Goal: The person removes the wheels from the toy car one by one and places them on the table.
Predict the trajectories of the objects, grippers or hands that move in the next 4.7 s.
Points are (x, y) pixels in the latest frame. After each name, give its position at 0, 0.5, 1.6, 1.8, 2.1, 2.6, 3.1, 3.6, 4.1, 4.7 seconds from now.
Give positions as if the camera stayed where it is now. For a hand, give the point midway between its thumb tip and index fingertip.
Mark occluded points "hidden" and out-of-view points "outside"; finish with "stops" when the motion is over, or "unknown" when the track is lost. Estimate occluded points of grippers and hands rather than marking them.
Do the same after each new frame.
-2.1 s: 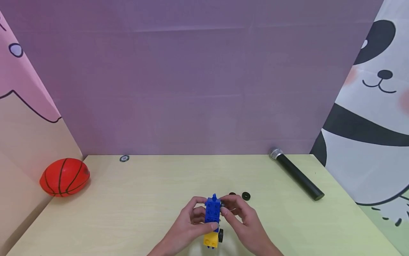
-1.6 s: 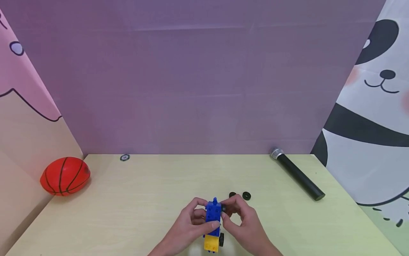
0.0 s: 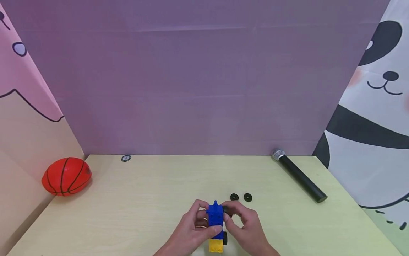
small black wheel: (226, 210) (227, 211) (228, 210) (229, 211) (228, 213) (228, 213) (228, 212) (235, 205) (241, 207) (258, 199)
left hand: (223, 211) (224, 212) (225, 211) (225, 211) (224, 213) (226, 210) (224, 210) (218, 204) stops
right hand: (229, 206) (229, 207) (230, 206) (229, 208) (228, 210) (231, 201) (230, 205) (236, 201) (243, 203) (262, 197)

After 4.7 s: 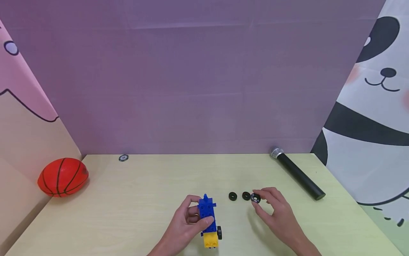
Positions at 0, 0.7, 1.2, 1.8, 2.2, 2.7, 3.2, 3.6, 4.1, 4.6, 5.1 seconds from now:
blue and yellow toy car: (208, 222) (209, 223) (210, 223) (209, 223) (208, 222) (207, 217) (206, 215) (213, 208) (214, 211) stops
small black wheel: (219, 233) (220, 234) (221, 235) (220, 235) (219, 233) (219, 229) (216, 227) (221, 223) (226, 222) stops
left hand: (215, 204) (216, 205) (217, 206) (216, 205) (214, 204) (215, 198) (216, 197) (223, 207) (225, 212) stops
right hand: (260, 196) (265, 192) (263, 192) (262, 193) (263, 189) (235, 211) (221, 217) (225, 212) (228, 218) (229, 221) (230, 222)

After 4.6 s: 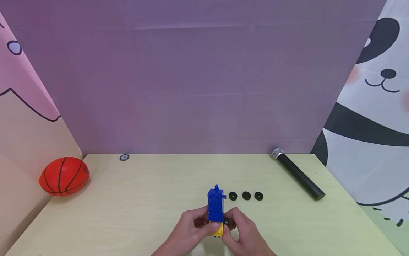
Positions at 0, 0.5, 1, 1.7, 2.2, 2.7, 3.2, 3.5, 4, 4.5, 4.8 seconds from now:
left hand: (228, 212) (227, 212) (227, 211) (227, 205) (227, 206) (228, 205) (225, 201) (226, 202) (227, 204) stops
right hand: (230, 220) (230, 221) (233, 218) (233, 208) (232, 212) (232, 211) (235, 204) (230, 209) (230, 212) stops

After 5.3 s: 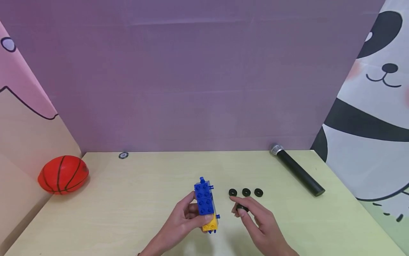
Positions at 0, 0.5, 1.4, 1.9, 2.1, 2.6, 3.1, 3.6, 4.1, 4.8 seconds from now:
blue and yellow toy car: (206, 206) (208, 205) (207, 207) (213, 210) (212, 214) (210, 227) (207, 228) (205, 232) stops
small black wheel: (242, 208) (237, 206) (237, 210) (260, 203) (270, 198) (276, 192) (274, 192) stops
left hand: (218, 200) (219, 200) (218, 205) (215, 209) (213, 211) (207, 217) (204, 219) stops
right hand: (241, 203) (235, 201) (241, 207) (264, 199) (272, 193) (280, 189) (278, 188) stops

